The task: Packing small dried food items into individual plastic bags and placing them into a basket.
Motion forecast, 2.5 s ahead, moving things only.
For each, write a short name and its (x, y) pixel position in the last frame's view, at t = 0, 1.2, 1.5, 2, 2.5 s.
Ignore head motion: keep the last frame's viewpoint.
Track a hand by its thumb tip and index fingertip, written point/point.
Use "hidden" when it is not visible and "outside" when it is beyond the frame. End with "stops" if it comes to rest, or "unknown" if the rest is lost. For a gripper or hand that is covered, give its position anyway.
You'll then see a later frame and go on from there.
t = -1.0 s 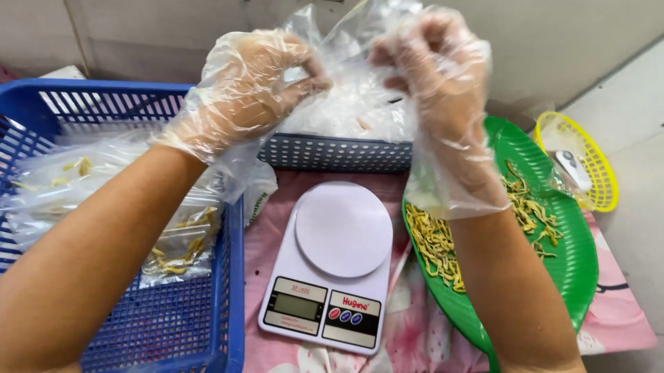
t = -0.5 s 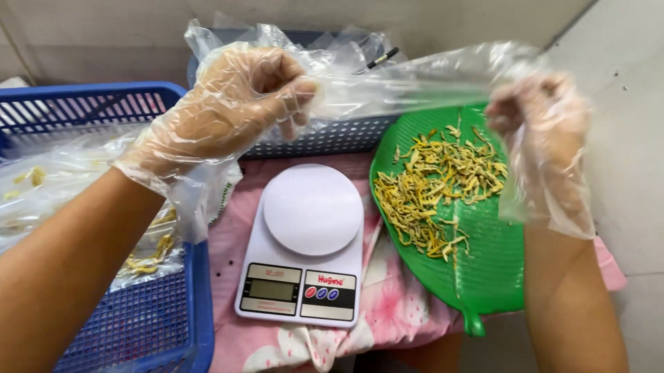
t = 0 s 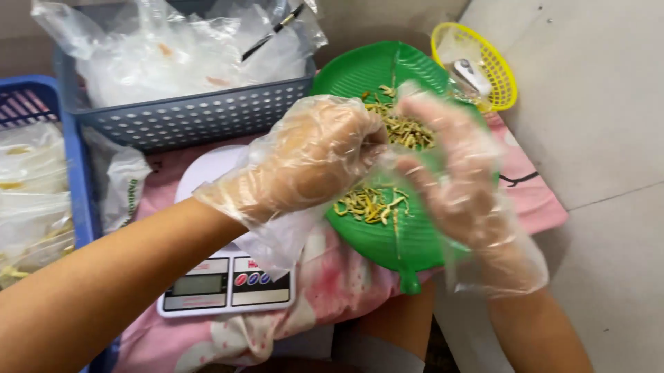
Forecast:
small clear plastic bag: (396, 162) (388, 171) (394, 167) (390, 172) (387, 172)
left hand: (381, 156)/(375, 149) (385, 140)/(372, 162) (383, 148)/(373, 169) (372, 144)/(365, 158) (371, 157)/(366, 171)
right hand: (399, 151)/(416, 95) (388, 157)/(391, 157) (386, 166)/(398, 127) (402, 169)/(401, 169) (372, 188)/(383, 171)

